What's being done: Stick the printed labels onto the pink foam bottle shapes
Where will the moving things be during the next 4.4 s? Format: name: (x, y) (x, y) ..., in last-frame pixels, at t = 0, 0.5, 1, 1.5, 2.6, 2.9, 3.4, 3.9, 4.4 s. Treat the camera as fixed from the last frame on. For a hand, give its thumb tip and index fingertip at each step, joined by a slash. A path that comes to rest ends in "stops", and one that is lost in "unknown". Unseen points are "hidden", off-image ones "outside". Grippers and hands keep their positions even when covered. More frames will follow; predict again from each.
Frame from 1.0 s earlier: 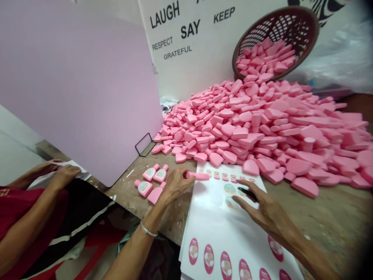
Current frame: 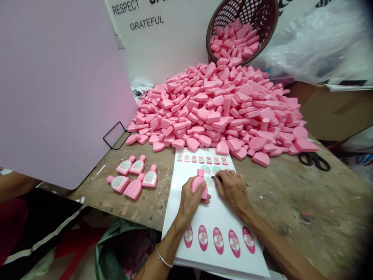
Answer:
pink foam bottle: (199, 185) (199, 186) (199, 185) (195, 183) (196, 186) (203, 194) (159, 173) (163, 177) (163, 177)
small black tweezers: (216, 178) (217, 179) (219, 181) (222, 182) (216, 184) (213, 183) (224, 150) (227, 161) (230, 178)
left hand: (207, 180)/(204, 181) (206, 180)/(204, 181) (205, 180)/(203, 182) (197, 176)/(200, 177) (201, 187)/(202, 180) (214, 202)/(212, 189) (169, 169)/(165, 163) (194, 171)/(197, 172) (211, 170)/(212, 172)
right hand: (215, 177)/(216, 179) (215, 178)/(216, 180) (216, 179)/(217, 182) (216, 179)/(220, 179) (207, 185)/(210, 176) (200, 187)/(204, 167) (221, 150)/(229, 152) unknown

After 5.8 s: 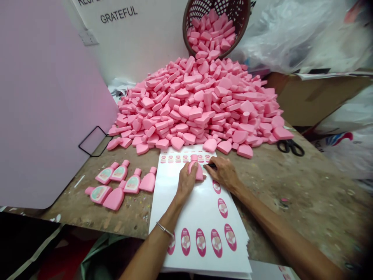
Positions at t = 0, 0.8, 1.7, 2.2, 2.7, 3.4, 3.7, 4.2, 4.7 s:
pink foam bottle: (196, 170) (193, 168) (192, 171) (192, 170) (191, 170) (154, 174) (152, 169) (150, 162) (150, 162)
pink foam bottle: (210, 145) (210, 145) (210, 145) (210, 145) (210, 145) (211, 146) (208, 144) (181, 171) (182, 171)
small black tweezers: (211, 165) (214, 164) (211, 172) (211, 171) (211, 171) (222, 145) (218, 144) (200, 166) (199, 167)
left hand: (198, 162)/(199, 166) (191, 159)/(195, 165) (179, 161)/(196, 164) (178, 160)/(196, 163) (189, 166)/(196, 164) (157, 176)/(158, 176) (168, 165)/(166, 158) (186, 165)/(184, 168) (184, 165)/(184, 168)
right hand: (206, 166)/(209, 166) (206, 163)/(210, 165) (197, 168)/(195, 164) (197, 168)/(195, 163) (196, 168)/(193, 164) (207, 147)/(216, 146) (206, 145)/(212, 151) (198, 164)/(199, 165) (194, 168)/(197, 167)

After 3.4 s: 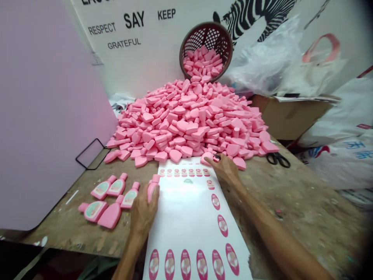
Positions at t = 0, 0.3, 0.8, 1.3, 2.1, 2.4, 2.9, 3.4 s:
pink foam bottle: (153, 188) (151, 183) (149, 175) stops
pink foam bottle: (207, 159) (204, 157) (180, 185) (180, 185) (177, 184) (179, 185) (177, 186) (178, 197)
small black tweezers: (217, 158) (214, 157) (198, 178) (196, 180) (204, 178) (198, 183) (194, 183) (198, 174)
left hand: (157, 190)/(157, 190) (168, 178)/(166, 171) (185, 178)/(183, 181) (183, 178)/(183, 180) (170, 175)/(181, 179) (170, 176)/(184, 178) (169, 176)/(182, 179) (185, 197)/(185, 192)
right hand: (204, 160)/(212, 159) (203, 158)/(208, 164) (196, 177)/(196, 178) (192, 181)/(195, 180) (193, 175)/(193, 173) (185, 182)/(184, 179) (182, 183)/(182, 180) (185, 183)/(190, 168)

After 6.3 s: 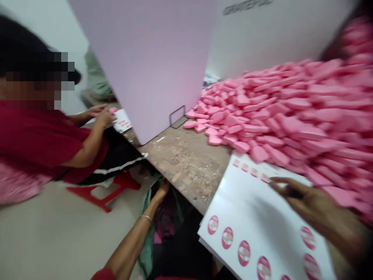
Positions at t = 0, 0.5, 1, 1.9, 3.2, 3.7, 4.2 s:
pink foam bottle: hidden hidden (269, 181) (270, 203) (288, 213) (290, 229) (298, 242)
white sheet of printed labels: (262, 222) (262, 222) (262, 222) (253, 216) hidden outside outside
small black tweezers: (283, 189) (285, 192) (286, 195) (355, 259) hidden outside outside

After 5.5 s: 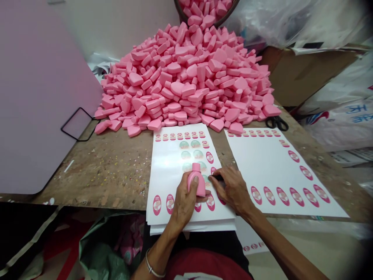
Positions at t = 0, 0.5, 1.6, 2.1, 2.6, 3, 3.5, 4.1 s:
pink foam bottle: (196, 182) (193, 180) (194, 184) (134, 173) (135, 167) stops
pink foam bottle: hidden hidden hidden (236, 127) (200, 162) (179, 186) stops
small black tweezers: (217, 177) (239, 176) (219, 169) (242, 125) (211, 161) (203, 176) stops
left hand: (198, 177)/(199, 173) (187, 174)/(196, 174) (205, 191)/(201, 179) (138, 167)/(136, 170) (197, 162)/(201, 162) (182, 180)/(183, 180) stops
right hand: (212, 177)/(214, 176) (223, 172)/(226, 172) (199, 183)/(207, 159) (229, 126)/(246, 123) (200, 169)/(205, 155) (201, 176)/(202, 176) (195, 177)/(199, 177) (199, 176)/(200, 179)

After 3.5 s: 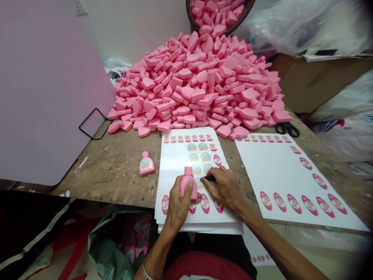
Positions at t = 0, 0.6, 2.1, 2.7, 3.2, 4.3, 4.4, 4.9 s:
small black tweezers: (209, 178) (211, 180) (212, 181) (209, 178) (207, 177) (212, 177) (212, 181) (212, 187)
right hand: (204, 179)/(207, 179) (207, 177)/(209, 181) (207, 180)/(210, 184) (207, 177)/(209, 179) (206, 176)/(206, 178) (209, 176)/(209, 177) (211, 181)/(212, 182) (207, 185)/(212, 188)

